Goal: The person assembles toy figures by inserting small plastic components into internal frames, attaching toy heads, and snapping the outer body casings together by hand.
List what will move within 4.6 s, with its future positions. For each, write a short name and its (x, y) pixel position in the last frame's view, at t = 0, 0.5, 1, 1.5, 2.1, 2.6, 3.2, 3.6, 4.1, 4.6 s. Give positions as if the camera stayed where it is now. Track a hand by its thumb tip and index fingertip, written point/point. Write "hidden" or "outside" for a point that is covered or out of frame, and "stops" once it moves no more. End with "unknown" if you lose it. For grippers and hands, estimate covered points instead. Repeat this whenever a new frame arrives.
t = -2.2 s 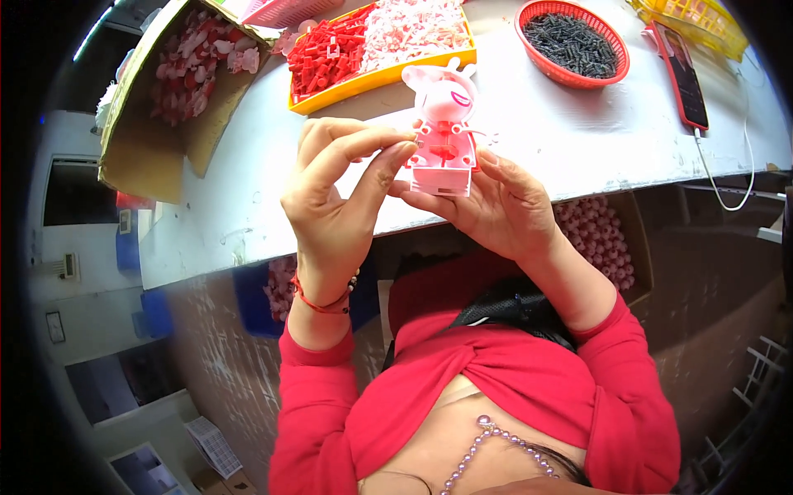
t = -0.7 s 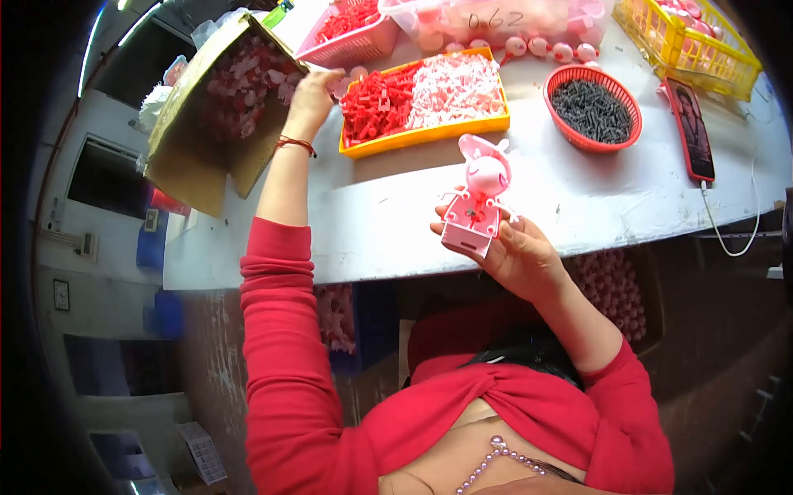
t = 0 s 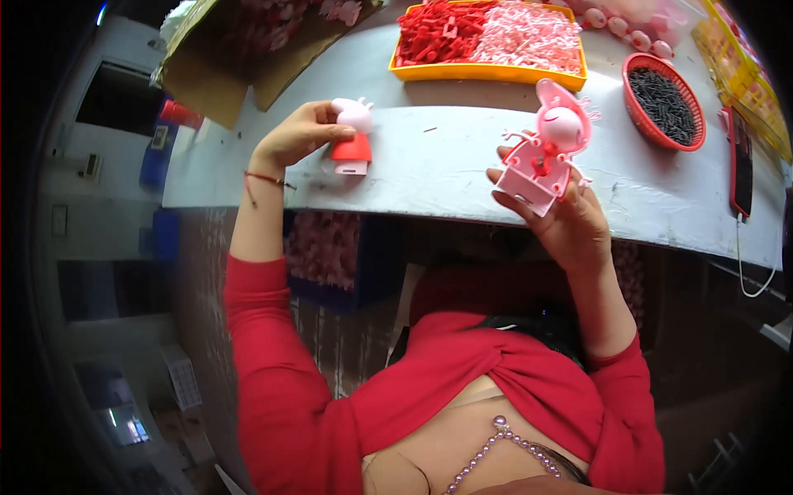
pig toy front half with inner parts: (545, 151) (551, 159) (448, 148) (452, 146) (440, 139) (444, 139) (445, 135) (449, 135) (444, 134) (443, 136)
pink and red pig toy back shell: (352, 136) (355, 146) (354, 137) (422, 129) (421, 128) (419, 127) (415, 122) (416, 121) (417, 126) (425, 128)
left hand: (349, 126)/(357, 115) (379, 162)/(365, 138) (378, 169)/(343, 132) (389, 188)/(364, 131) unknown
right hand: (578, 181)/(520, 138) (577, 194)/(538, 149) (459, 186)/(437, 144) (450, 190)/(438, 137) (435, 184)/(431, 132) (439, 184)/(432, 133) (439, 185)/(432, 133) (445, 184)/(433, 133) (438, 183)/(431, 132) (437, 181)/(429, 134)

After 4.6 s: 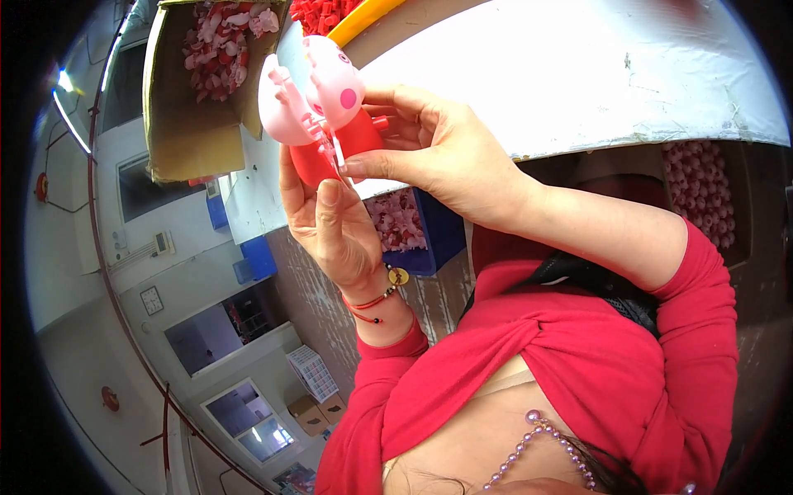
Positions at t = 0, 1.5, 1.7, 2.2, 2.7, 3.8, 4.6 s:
pig toy front half with inner parts: (344, 109) (353, 104) (351, 102) (432, 213) (520, 309) (528, 304) (525, 234)
pink and red pig toy back shell: (296, 129) (315, 112) (313, 111) (408, 202) (516, 295) (523, 292) hidden
left hand: (318, 186)/(286, 143) (322, 169)/(297, 133) (326, 173)/(299, 133) (426, 230)/(378, 209) (523, 321)/(511, 283) (523, 317)/(517, 287) (507, 247)/(519, 229)
right hand: (351, 167)/(341, 110) (356, 153)/(354, 107) (357, 152)/(351, 105) (434, 249)/(415, 174) (533, 308)/(517, 277) (539, 308)/(529, 277) (535, 186)/(510, 191)

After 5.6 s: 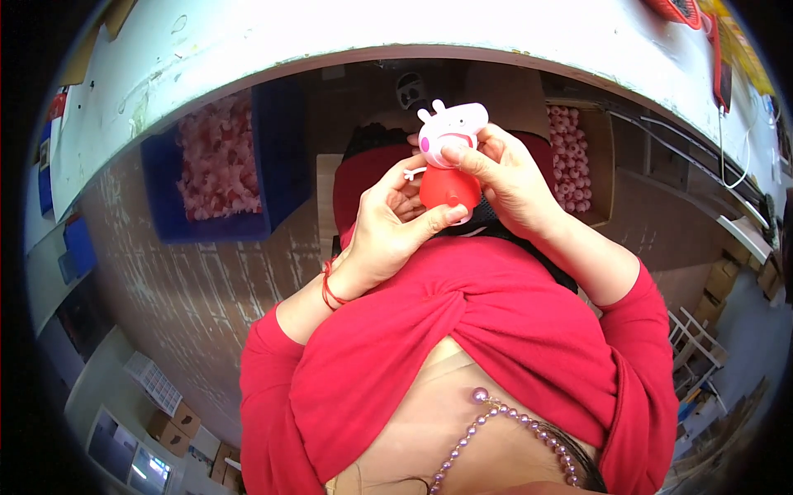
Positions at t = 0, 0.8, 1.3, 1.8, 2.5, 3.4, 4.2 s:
left hand: (457, 212)/(441, 156) (466, 215)/(441, 163) (451, 209)/(440, 157) (456, 209)/(442, 150) (455, 212)/(444, 158) (466, 223)/(458, 175) (466, 220)/(454, 170)
right hand: (449, 149)/(438, 128) (474, 110)/(439, 120) (465, 118)/(437, 115) (446, 148)/(433, 123) (451, 144)/(445, 123) (445, 168)/(445, 115) (444, 174)/(453, 130)

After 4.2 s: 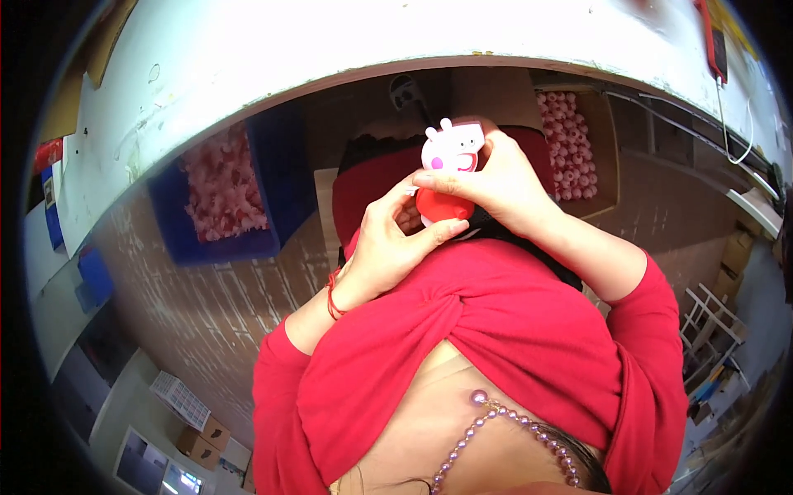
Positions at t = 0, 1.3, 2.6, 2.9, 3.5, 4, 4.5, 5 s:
pig toy front half with inner parts: (447, 171) (444, 185) (485, 88) (480, 105) (469, 93) (489, 97) (475, 96) (457, 97)
pink and red pig toy back shell: hidden hidden (462, 75) (461, 87) (485, 86) outside outside outside
left hand: (458, 227)/(443, 177) (437, 229)/(434, 180) (421, 144)/(476, 53) (437, 157)/(481, 123) (443, 168)/(533, 123) outside (416, 94)/(458, 55) (431, 144)/(458, 120)
right hand: (429, 185)/(438, 137) (455, 185)/(439, 138) (458, 172)/(513, 28) (441, 140)/(450, 79) (473, 151)/(455, 80) (492, 166)/(468, 108) (479, 162)/(449, 120) (461, 161)/(436, 110)

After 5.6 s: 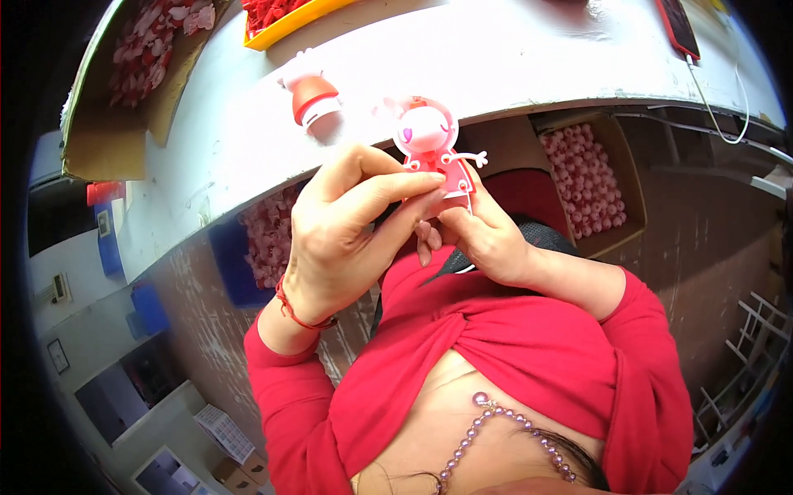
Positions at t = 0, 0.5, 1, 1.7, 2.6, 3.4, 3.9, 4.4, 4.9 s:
pig toy front half with inner parts: (431, 153) (429, 159) (425, 163) (406, 180) (394, 67) (392, 50) (393, 57) (378, 74) (340, 84)
pink and red pig toy back shell: (311, 93) (311, 93) (311, 93) (311, 93) (279, 78) (263, 90) (300, 85) (283, 81) (267, 80)
left hand: (421, 202)/(432, 174) (415, 192)/(416, 152) (387, 158)/(395, 125) (376, 117)/(386, 105) (277, 127)/(253, 90) (226, 128)/(256, 90) (254, 113)/(281, 79) (315, 147)/(235, 80) (280, 154)/(230, 91)
right hand: (439, 205)/(423, 160) (437, 205)/(420, 161) (433, 210)/(416, 160) (439, 223)/(387, 179) (408, 109)/(371, 71) (404, 83)/(370, 49) (404, 88)/(377, 56) (367, 131)/(359, 70) (339, 154)/(343, 79)

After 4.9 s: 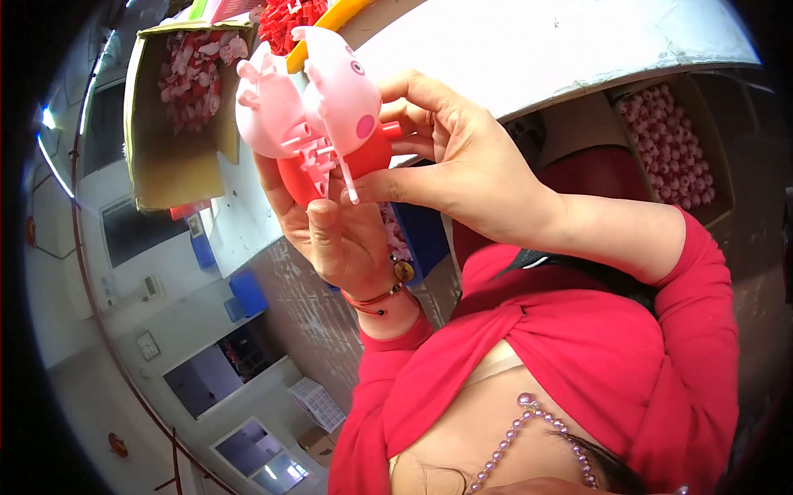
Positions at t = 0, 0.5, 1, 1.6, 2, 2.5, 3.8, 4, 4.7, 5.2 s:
pig toy front half with inner parts: (349, 121) (352, 118) (342, 121) (367, 95) (366, 89) (370, 88) (374, 65) (374, 52) (415, 91) (429, 154)
pink and red pig toy back shell: (285, 130) (289, 128) (280, 130) (318, 104) (314, 96) (320, 93) (321, 72) (323, 60) (371, 98) (389, 168)
left hand: (309, 204)/(261, 140) (325, 203)/(265, 130) (312, 207)/(262, 135) (303, 164)/(293, 97) (288, 161)/(294, 94) (301, 151)/(294, 95) (312, 135)/(293, 77) (328, 125)/(295, 64) (415, 157)/(337, 107) (424, 205)/(358, 160)
right hand: (364, 193)/(354, 112) (363, 191)/(357, 113) (359, 193)/(351, 118) (369, 155)/(364, 99) (377, 139)/(359, 92) (380, 131)/(365, 92) (387, 110)/(364, 76) (393, 97)/(370, 62) (418, 132)/(385, 93) (440, 189)/(407, 129)

